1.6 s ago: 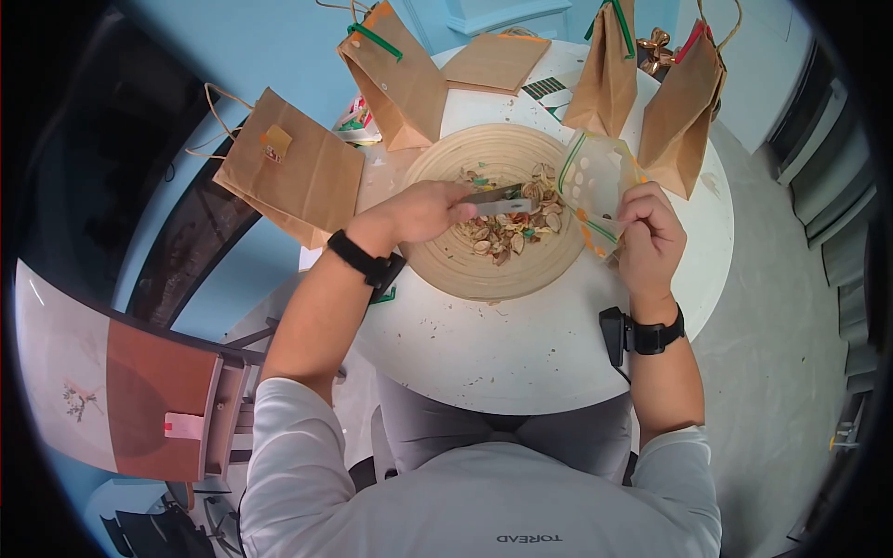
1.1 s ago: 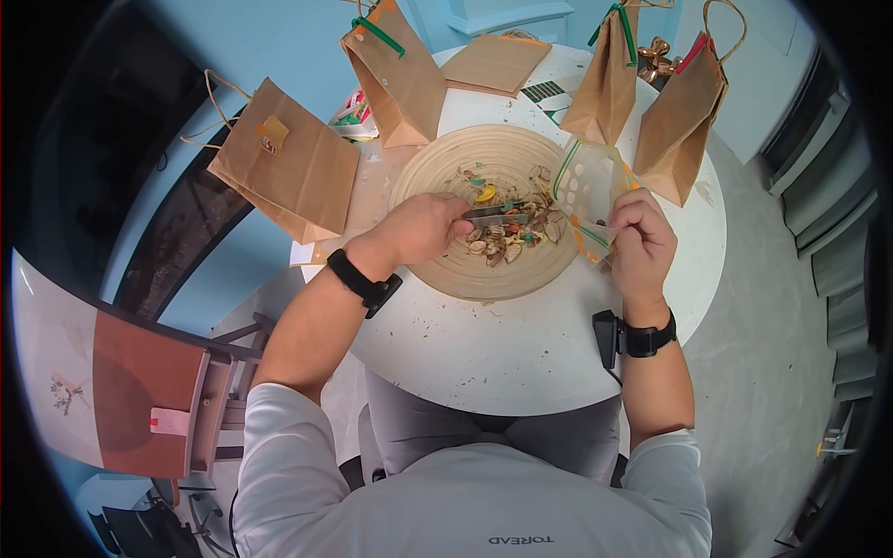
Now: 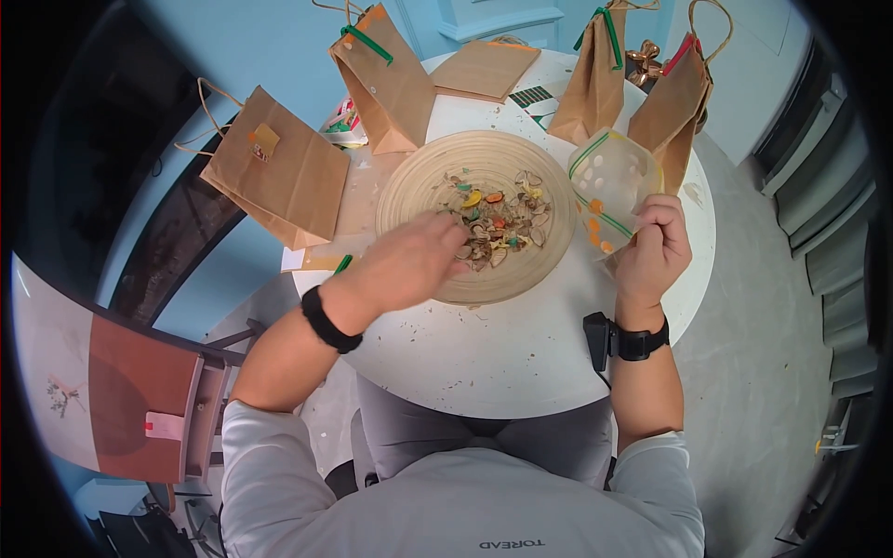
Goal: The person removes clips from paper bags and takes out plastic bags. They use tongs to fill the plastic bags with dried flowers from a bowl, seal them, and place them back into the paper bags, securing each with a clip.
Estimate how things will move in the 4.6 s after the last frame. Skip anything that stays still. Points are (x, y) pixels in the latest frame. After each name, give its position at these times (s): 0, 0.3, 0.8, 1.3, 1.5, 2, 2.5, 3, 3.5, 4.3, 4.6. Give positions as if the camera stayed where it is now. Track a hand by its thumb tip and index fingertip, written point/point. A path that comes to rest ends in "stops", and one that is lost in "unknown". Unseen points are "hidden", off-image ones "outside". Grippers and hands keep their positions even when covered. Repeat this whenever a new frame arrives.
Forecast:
metal tongs: (472, 234) (492, 200) (488, 213) (462, 191) (507, 185) (495, 155) (474, 168) (465, 226) (450, 222) (495, 185) (510, 191)
clear zip bag with green seal: (611, 184) (602, 186) (588, 190) (578, 198) (577, 200) (601, 187) (599, 188) (590, 192) (587, 193) (580, 203) (579, 201)
green sealing clip: (343, 265) (347, 273) (355, 286) (362, 299) stops
left hand: (462, 264)/(463, 230) (473, 221)/(460, 204) (464, 228)/(449, 223) (441, 211)/(427, 204) (478, 208)/(465, 196) (478, 172)/(459, 175) (454, 186)/(439, 184) (437, 238)/(441, 215) (432, 246)/(430, 224) (465, 209)/(457, 197) (479, 214)/(479, 181)
right hand: (641, 222)/(635, 220) (631, 224)/(625, 224) (616, 226)/(610, 226) (596, 229)/(590, 231) (589, 235)/(583, 237) (629, 225)/(623, 224) (627, 226)/(620, 225) (618, 228)/(613, 230) (616, 230)/(610, 231) (592, 235)/(583, 237) (595, 236)/(587, 237)

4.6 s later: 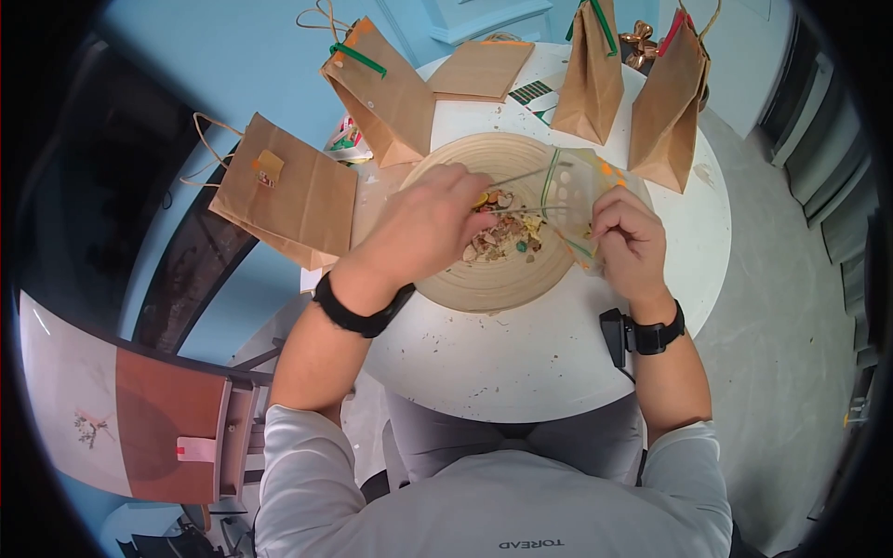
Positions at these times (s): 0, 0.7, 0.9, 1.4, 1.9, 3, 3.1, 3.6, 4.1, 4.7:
metal tongs: (516, 195) (446, 223) (451, 226) (521, 193) (414, 234) (473, 218) (485, 222) (494, 224) (475, 197) (481, 239)
green sealing clip: (380, 316) (380, 316) (380, 316) (380, 316) (380, 316) (362, 281) (360, 285) (351, 301) (354, 296) (358, 290)
left hand: (488, 222)/(484, 188) (424, 238)/(416, 229) (427, 242)/(420, 237) (491, 215)/(485, 197) (395, 259)/(383, 254) (461, 236)/(441, 245) (472, 239)/(452, 243) (480, 245)/(464, 244) (463, 223)/(452, 226) (474, 277)/(470, 239)
right hand: (607, 231)/(599, 234) (614, 230)/(607, 232) (613, 229)/(606, 231) (601, 237)/(592, 238) (614, 228)/(607, 229) (610, 229)/(601, 231) (609, 230)/(601, 231) (609, 230)/(602, 232) (603, 231)/(596, 231) (625, 222)/(619, 224)

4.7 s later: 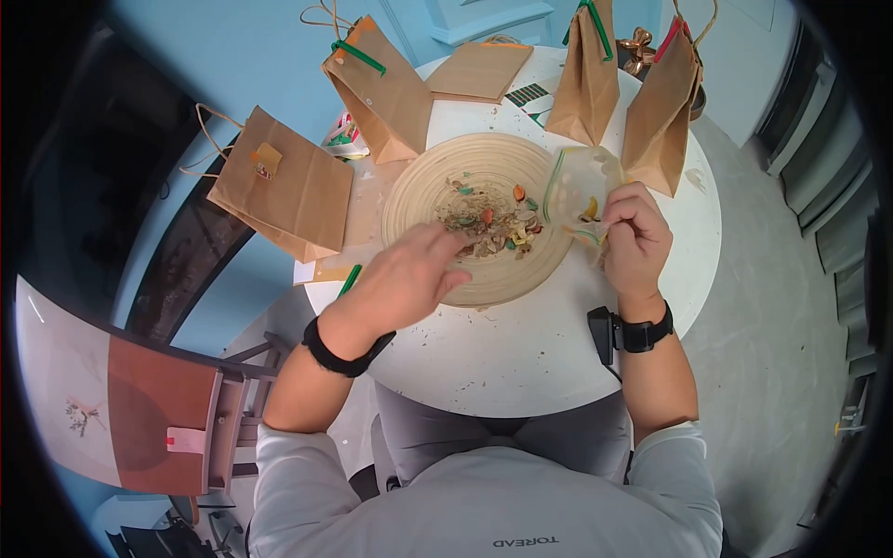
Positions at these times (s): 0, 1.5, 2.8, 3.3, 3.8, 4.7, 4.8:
metal tongs: (472, 234) (468, 206) (504, 206) (481, 177) (418, 184) (418, 251) (424, 255)
green sealing clip: (350, 280) hidden hidden hidden (371, 308) hidden hidden
left hand: (463, 271)/(460, 235) (448, 228)/(439, 225) (475, 227)/(475, 209) (458, 201)/(452, 193) (406, 207)/(397, 205) (403, 280)/(395, 262) (412, 284)/(402, 269)

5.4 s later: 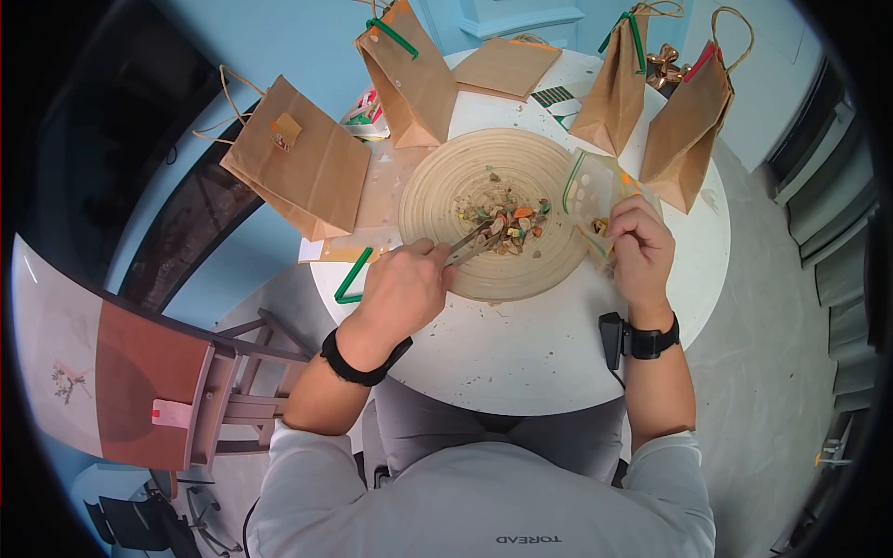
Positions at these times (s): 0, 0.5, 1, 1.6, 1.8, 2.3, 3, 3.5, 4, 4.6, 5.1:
metal tongs: (467, 244) (542, 220) (475, 227) (483, 222) (487, 208) (520, 193) (496, 229) (490, 214) (505, 200) (497, 212) (499, 196)
green sealing clip: (352, 276) (352, 275) (357, 264) (357, 268) (358, 266) (361, 263) (366, 258) hidden hidden hidden hidden
left hand: (449, 271)/(443, 255) (508, 248)/(510, 214) (448, 250)/(449, 225) (456, 243)/(457, 228) (460, 230)/(462, 212) (494, 223)/(496, 187) (466, 247)/(468, 231) (463, 233)/(463, 215) (476, 234)/(478, 198) (471, 227)/(470, 212) (477, 219)/(476, 199)

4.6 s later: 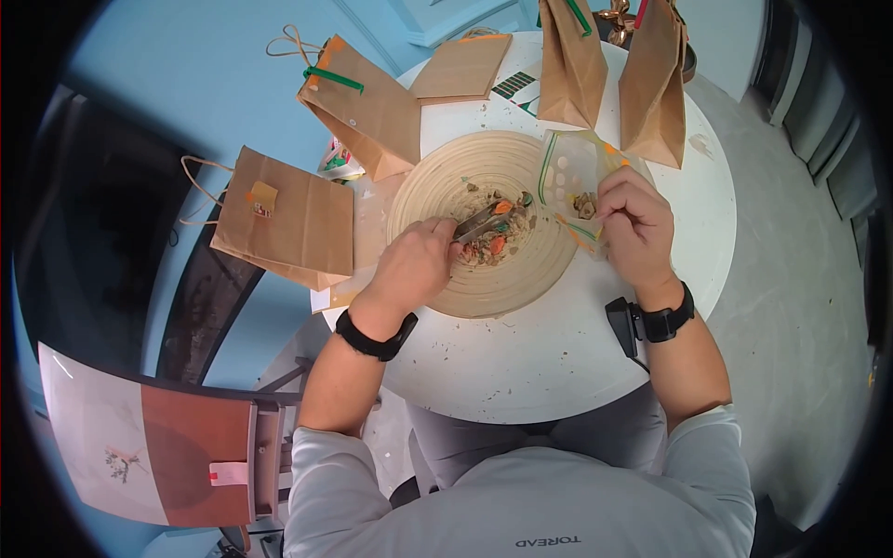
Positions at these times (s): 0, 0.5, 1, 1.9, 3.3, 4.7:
metal tongs: (477, 225) (469, 211) (486, 206) (492, 201) (440, 241) (440, 262)
clear zip bag with green seal: (583, 184) (581, 185) (587, 173) (578, 178) (577, 180) (570, 197)
green sealing clip: hidden hidden (358, 313) (352, 316) hidden (348, 336)
left hand: (455, 247)/(451, 232) (452, 240)/(447, 221) (464, 229)/(456, 213) (473, 227)/(466, 215) (421, 262)/(417, 256) (423, 285)/(414, 279)
right hand: (611, 212)/(603, 215) (605, 215)/(597, 220) (623, 205)/(615, 206) (616, 209)/(607, 210) (616, 208)/(608, 211) (597, 227)/(587, 230)

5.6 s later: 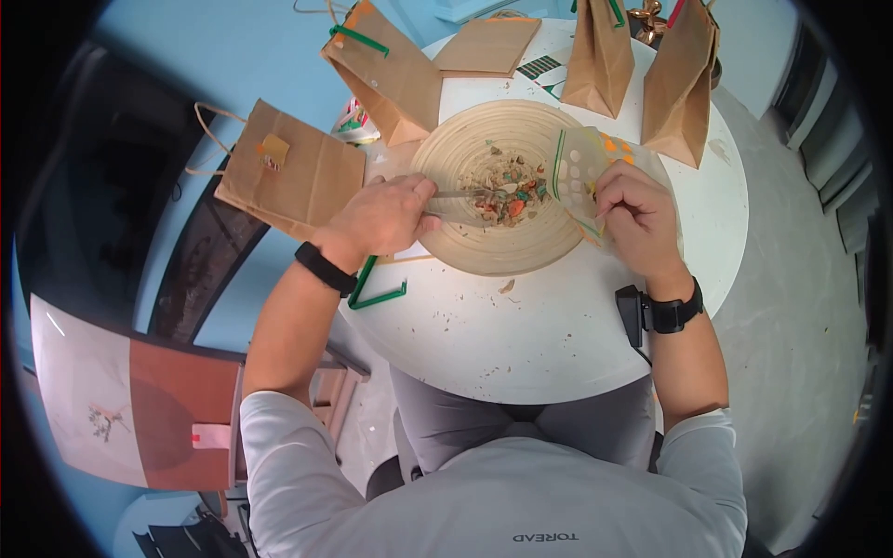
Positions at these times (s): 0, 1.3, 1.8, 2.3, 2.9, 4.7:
metal tongs: (455, 206) (478, 206) (479, 203) (485, 173) (488, 193) (474, 189)
clear zip bag with green seal: (597, 177) (609, 163) (608, 165) (609, 168) (620, 159) (615, 162)
left hand: (430, 218)/(427, 194) (461, 225)/(449, 198) (465, 216)/(444, 214) (475, 190)/(456, 194) (473, 208)/(456, 187) (458, 205)/(441, 197)
right hand: (613, 208)/(605, 212) (634, 201)/(625, 203) (628, 203)/(621, 206) (625, 204)/(618, 207) (643, 191)/(639, 194) (634, 197)/(628, 200)

